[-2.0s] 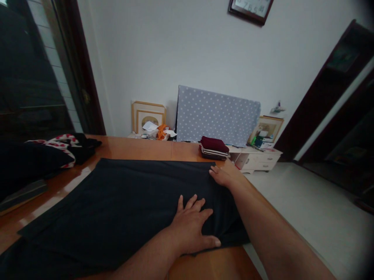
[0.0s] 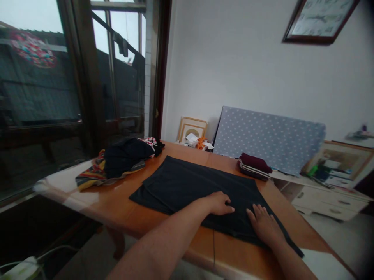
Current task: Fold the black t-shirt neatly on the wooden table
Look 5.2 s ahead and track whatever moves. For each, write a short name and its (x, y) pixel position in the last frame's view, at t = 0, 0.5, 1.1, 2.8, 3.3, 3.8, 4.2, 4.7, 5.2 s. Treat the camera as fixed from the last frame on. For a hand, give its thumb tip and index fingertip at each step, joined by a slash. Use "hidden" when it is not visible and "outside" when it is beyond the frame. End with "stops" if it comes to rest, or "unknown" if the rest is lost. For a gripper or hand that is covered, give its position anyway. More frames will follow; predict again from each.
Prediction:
black t-shirt: (202, 191) (205, 196) (205, 197) (202, 200) (202, 198) (202, 192) (200, 189) (200, 191) (201, 194)
left hand: (235, 212)/(231, 204) (166, 195)/(161, 183) (166, 179)/(161, 176) (179, 163)/(175, 159) (180, 168)/(177, 163) (186, 173)/(181, 168) (183, 192)/(179, 181) (174, 208)/(173, 194) (167, 209)/(162, 198)

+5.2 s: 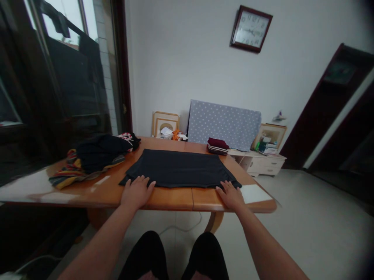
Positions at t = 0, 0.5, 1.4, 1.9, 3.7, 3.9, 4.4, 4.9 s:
left hand: (155, 184)/(149, 179) (146, 183)/(141, 181) (117, 189)/(123, 185) (135, 181)/(135, 175) (140, 182)/(137, 178) stops
right hand: (219, 189)/(222, 184) (221, 193)/(221, 186) (221, 192)/(222, 186) (220, 192)/(221, 186) (219, 188)/(223, 183) (218, 187)/(222, 182) (220, 188)/(222, 183) (228, 186)/(230, 183)

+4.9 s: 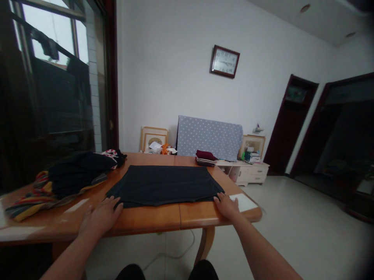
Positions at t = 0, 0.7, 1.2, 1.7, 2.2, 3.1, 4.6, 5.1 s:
black t-shirt: (168, 185) (169, 184) (171, 185) (170, 184) (169, 184) (170, 185) (171, 191) (171, 194)
right hand: (216, 198)/(218, 195) (205, 201)/(207, 195) (206, 204)/(207, 197) (205, 202)/(207, 195) (205, 201)/(207, 195) (190, 184)/(193, 180) (202, 167)/(201, 166) (203, 170)/(201, 166)

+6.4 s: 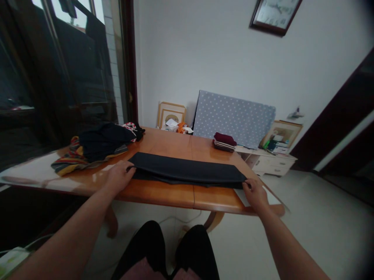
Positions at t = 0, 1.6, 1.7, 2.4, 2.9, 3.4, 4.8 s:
left hand: (135, 169)/(135, 167) (126, 168)/(126, 165) (126, 169)/(126, 166) unknown
right hand: (245, 184)/(245, 183) (250, 182)/(252, 178) (249, 184)/(251, 180) (229, 165)/(228, 164) (224, 170)/(229, 166) (241, 170)/(241, 169) (233, 178)/(236, 176)

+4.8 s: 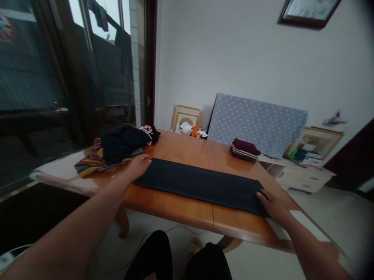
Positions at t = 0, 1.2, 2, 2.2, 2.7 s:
black t-shirt: (200, 184) (198, 184) (202, 180) (205, 162) (203, 183)
left hand: (152, 160)/(150, 157) (158, 163)/(162, 159) (157, 158)/(156, 158) (158, 142)/(159, 141) (141, 176)/(150, 171)
right hand: (259, 195)/(261, 192) (249, 185)/(244, 178) (257, 181)/(253, 179) (265, 166)/(262, 162) (272, 212)/(265, 202)

